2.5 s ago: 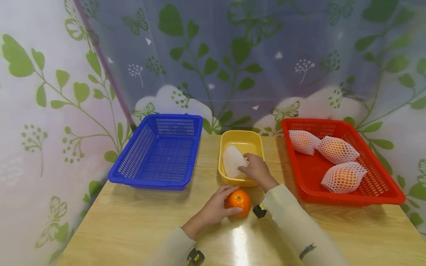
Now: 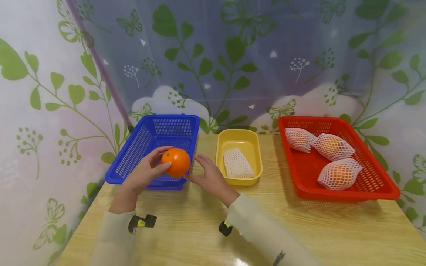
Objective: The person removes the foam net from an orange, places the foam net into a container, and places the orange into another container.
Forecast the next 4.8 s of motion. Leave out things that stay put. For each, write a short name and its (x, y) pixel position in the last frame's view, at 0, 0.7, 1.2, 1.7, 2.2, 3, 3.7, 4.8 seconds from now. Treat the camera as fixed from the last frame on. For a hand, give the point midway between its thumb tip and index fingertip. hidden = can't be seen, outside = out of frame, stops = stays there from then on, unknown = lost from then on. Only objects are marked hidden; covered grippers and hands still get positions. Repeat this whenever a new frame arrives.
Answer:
bare orange: (176, 163) (158, 156) (150, 155) (145, 157) (144, 165) (142, 169) stops
left hand: (175, 154) (158, 148) (151, 147) (151, 152) (151, 157) (150, 159) (150, 158) (186, 150)
right hand: (191, 164) (183, 166) (183, 168) (183, 168) (184, 167) (184, 167) (184, 168) (234, 159)

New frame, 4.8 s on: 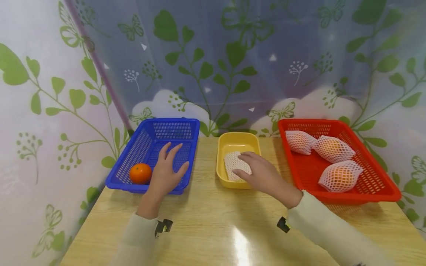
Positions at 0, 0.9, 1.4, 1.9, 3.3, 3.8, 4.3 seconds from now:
orange in white foam net: (341, 177) (341, 177) (341, 177) (341, 177) (335, 176) (336, 173) (329, 168)
left hand: (187, 153) (240, 163) (269, 168) (292, 172) (301, 180) stops
right hand: (235, 162) (280, 151) (307, 153) (331, 154) (332, 160) (328, 160) (323, 153)

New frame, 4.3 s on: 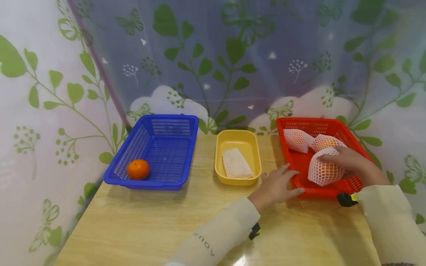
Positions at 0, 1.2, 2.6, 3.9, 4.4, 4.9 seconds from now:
orange in white foam net: (327, 167) (293, 166) (244, 194) (236, 206) stops
left hand: (297, 177) (273, 159) (235, 186) (233, 196) stops
right hand: (321, 152) (288, 148) (241, 183) (236, 196) stops

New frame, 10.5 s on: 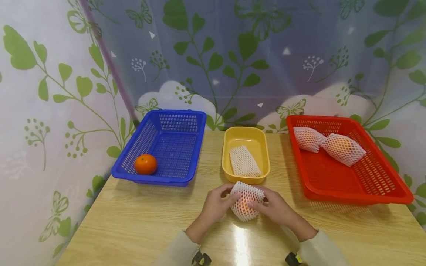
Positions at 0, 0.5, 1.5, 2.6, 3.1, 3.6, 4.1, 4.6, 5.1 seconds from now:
left hand: (239, 187) (244, 194) (238, 190) (245, 195) (244, 196) (244, 194) (247, 194) stops
right hand: (246, 192) (246, 194) (245, 196) (250, 196) (247, 198) (247, 198) (250, 200) (254, 201) (254, 197)

